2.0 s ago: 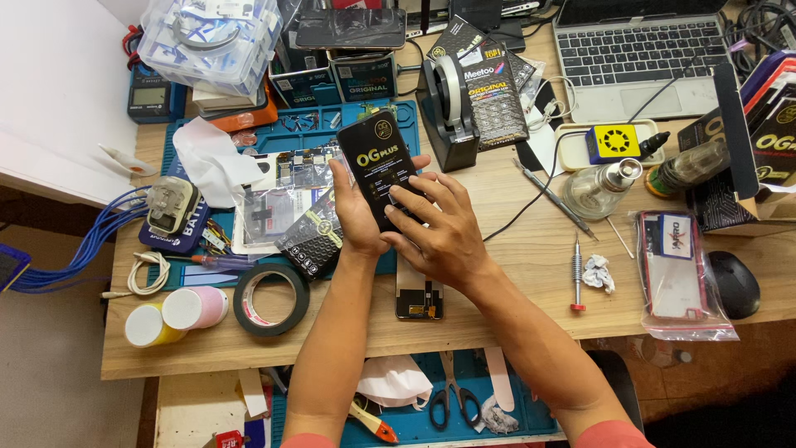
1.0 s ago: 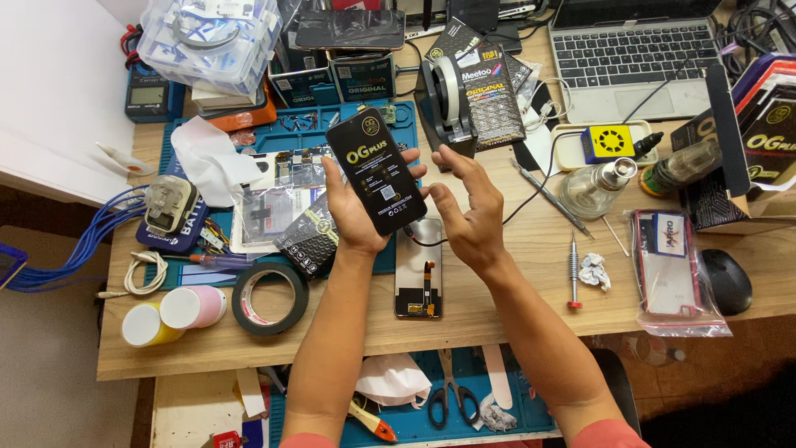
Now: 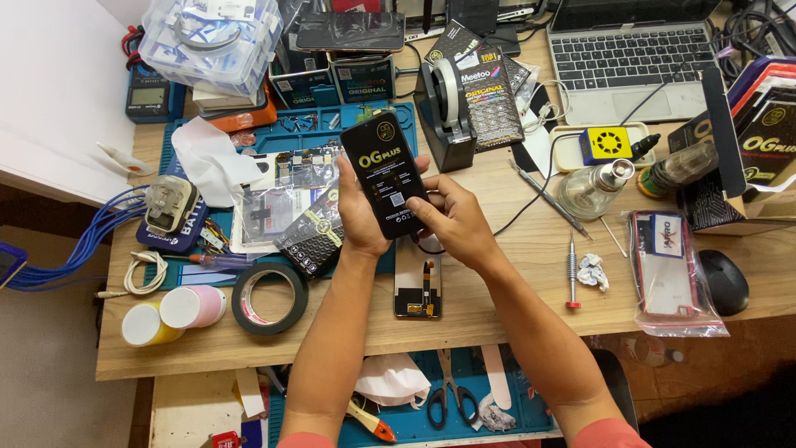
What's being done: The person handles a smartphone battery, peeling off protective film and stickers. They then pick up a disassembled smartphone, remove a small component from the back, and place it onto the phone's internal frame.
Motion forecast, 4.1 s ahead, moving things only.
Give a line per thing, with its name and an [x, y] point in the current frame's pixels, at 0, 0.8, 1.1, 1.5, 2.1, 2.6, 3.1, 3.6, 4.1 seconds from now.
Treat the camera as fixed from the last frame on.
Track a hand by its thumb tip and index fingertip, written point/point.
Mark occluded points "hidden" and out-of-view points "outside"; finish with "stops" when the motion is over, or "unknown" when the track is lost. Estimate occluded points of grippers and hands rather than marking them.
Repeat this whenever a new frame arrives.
black smartphone with OG Plus screen film: [386, 174] [358, 156] [352, 157] [353, 157] [354, 159] [359, 160] stops
left hand: [337, 157]/[404, 149] [352, 152]/[346, 138] [343, 152]/[339, 139] [343, 153]/[338, 141] [343, 153]/[337, 140] [348, 155]/[345, 142] [326, 162]/[349, 138] [320, 164]/[345, 137] [319, 164]/[341, 135]
right hand: [411, 201]/[409, 190] [405, 208]/[413, 204] [407, 204]/[407, 209] [411, 199]/[410, 209] stops

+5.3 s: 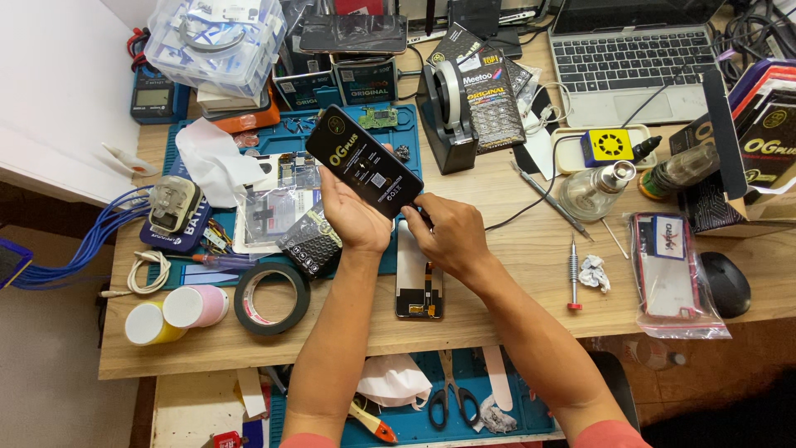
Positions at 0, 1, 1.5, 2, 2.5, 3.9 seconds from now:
right hand: [408, 206]/[414, 207] [403, 207]/[421, 198] [423, 191]/[424, 178] stops

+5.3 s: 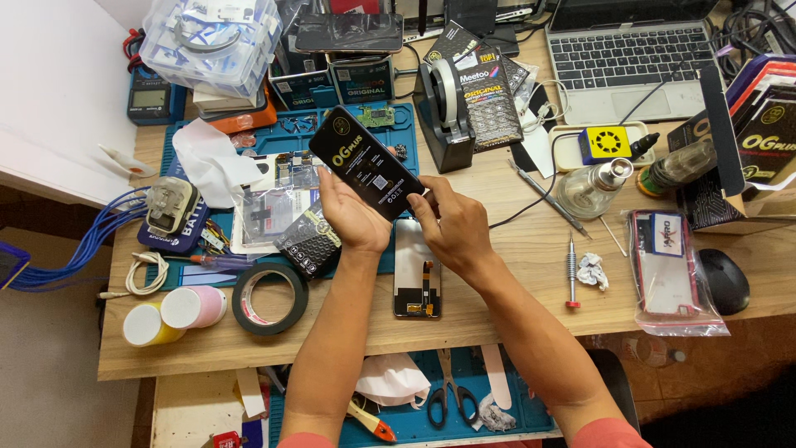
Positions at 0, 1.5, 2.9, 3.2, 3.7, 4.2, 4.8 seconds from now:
black smartphone with OG Plus screen film: [367, 163] [361, 162] [461, 213] [476, 228] [419, 187] [385, 130] [362, 173]
black charging cable: [540, 200] [539, 198] [558, 238] stops
SIM ejector pin on a yellow elastic string: hidden hidden hidden hidden outside outside [259, 63]
left hand: [320, 170]/[345, 137] [361, 159]/[351, 143] [466, 211]/[464, 198] [462, 203]/[455, 188] outside [279, 19]/outside [293, 100]/[264, 70]
right hand: [415, 194]/[420, 182] [408, 205]/[410, 177] [463, 227]/[467, 204] [476, 236]/[478, 209] [439, 203]/[404, 172] [408, 159]/[334, 97] [380, 193]/[313, 149]

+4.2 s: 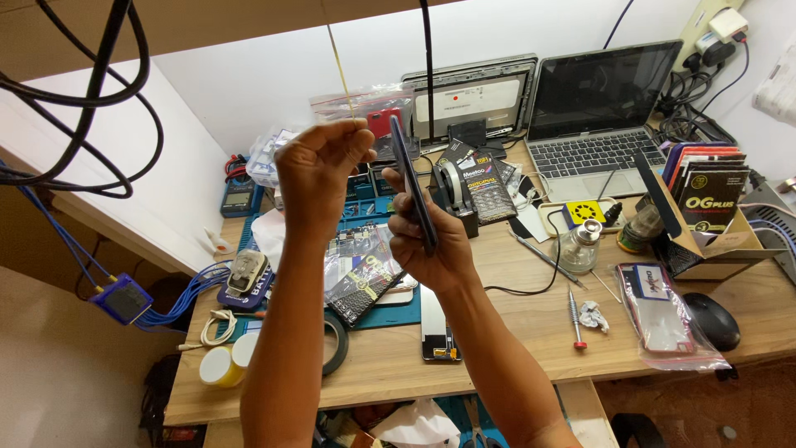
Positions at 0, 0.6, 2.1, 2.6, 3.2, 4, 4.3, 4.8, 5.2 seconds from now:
black smartphone with OG Plus screen film: [413, 185] [400, 213] [403, 243] [411, 236] [438, 237] [518, 328] [525, 329] [520, 327] [519, 327]
SIM ejector pin on a yellow elastic string: [356, 127] [358, 153] [371, 178] [377, 173] [342, 114] hidden hidden hidden hidden
left hand: [370, 136]/[366, 124] [372, 167]/[359, 156] [387, 189]/[372, 182] [390, 184]/[375, 175] [353, 124]/[347, 118] [490, 302]/[481, 294] [496, 301]/[485, 298] [484, 301]/[482, 297] [484, 304]/[485, 288]
right hand: [426, 198]/[386, 172] [411, 222]/[372, 202] [412, 251]/[389, 223] [417, 241]/[427, 205] [442, 242]/[461, 202] [522, 328]/[521, 292] [530, 328]/[530, 290] [522, 327]/[523, 290] [521, 327]/[522, 290]

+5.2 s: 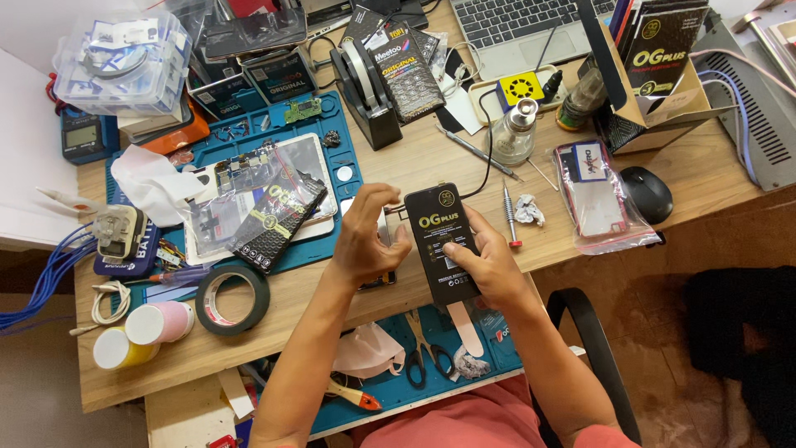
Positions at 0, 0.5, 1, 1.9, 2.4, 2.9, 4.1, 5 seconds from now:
black smartphone with OG Plus screen film: [443, 244] [456, 243] [501, 229] [424, 260] [368, 236] [358, 240] [362, 241] [370, 238]
small SIM card tray: [397, 209] [412, 214] [430, 180] stops
left hand: [401, 226]/[398, 208] [415, 218]/[413, 213] [428, 186]/[425, 179] [400, 268]/[409, 247] [357, 226]/[360, 228] [360, 230]/[340, 227] [375, 231]/[345, 222] [381, 228]/[354, 219]
right hand: [445, 245]/[445, 200] [458, 244]/[459, 199] [501, 229]/[509, 187] [458, 252]/[453, 233] [395, 275]/[392, 256] [404, 265]/[395, 263] [407, 264]/[399, 266] [414, 261]/[409, 265]

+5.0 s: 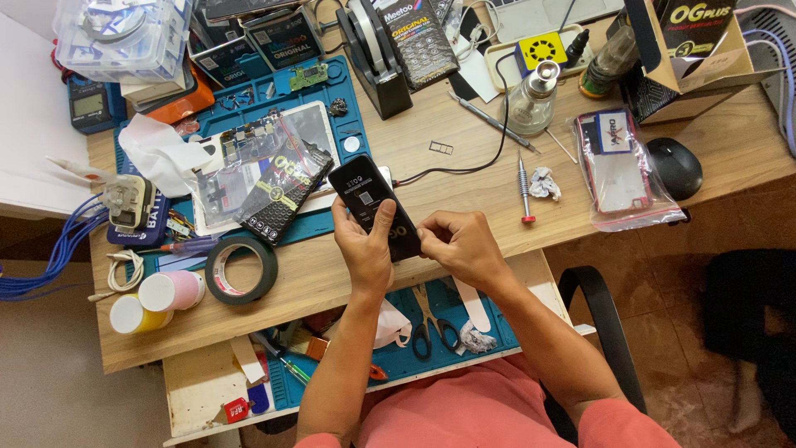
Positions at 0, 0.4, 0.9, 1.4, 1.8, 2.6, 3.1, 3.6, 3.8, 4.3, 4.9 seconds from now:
black smartphone with OG Plus screen film: [376, 209] [390, 211] [402, 215] [410, 221] [410, 224] [420, 224] [433, 232] [432, 248] [429, 254] [416, 250] [386, 201]
left hand: [387, 199]/[360, 189] [402, 203]/[374, 189] [421, 208]/[390, 184] [429, 217]/[398, 188] [434, 222]/[400, 188] [438, 252]/[412, 193] [438, 267]/[426, 202] [416, 275]/[435, 220] [403, 275]/[429, 232] [388, 278]/[400, 215] [391, 184]/[366, 169]
right hand: [421, 233]/[416, 237] [423, 223]/[419, 228] [427, 205]/[421, 215] [434, 188]/[421, 183] [437, 179]/[424, 169] [452, 208]/[444, 204] [448, 199]/[437, 192] [458, 221]/[448, 221] [453, 231]/[443, 233] [458, 245]/[437, 238] [424, 223]/[419, 221]

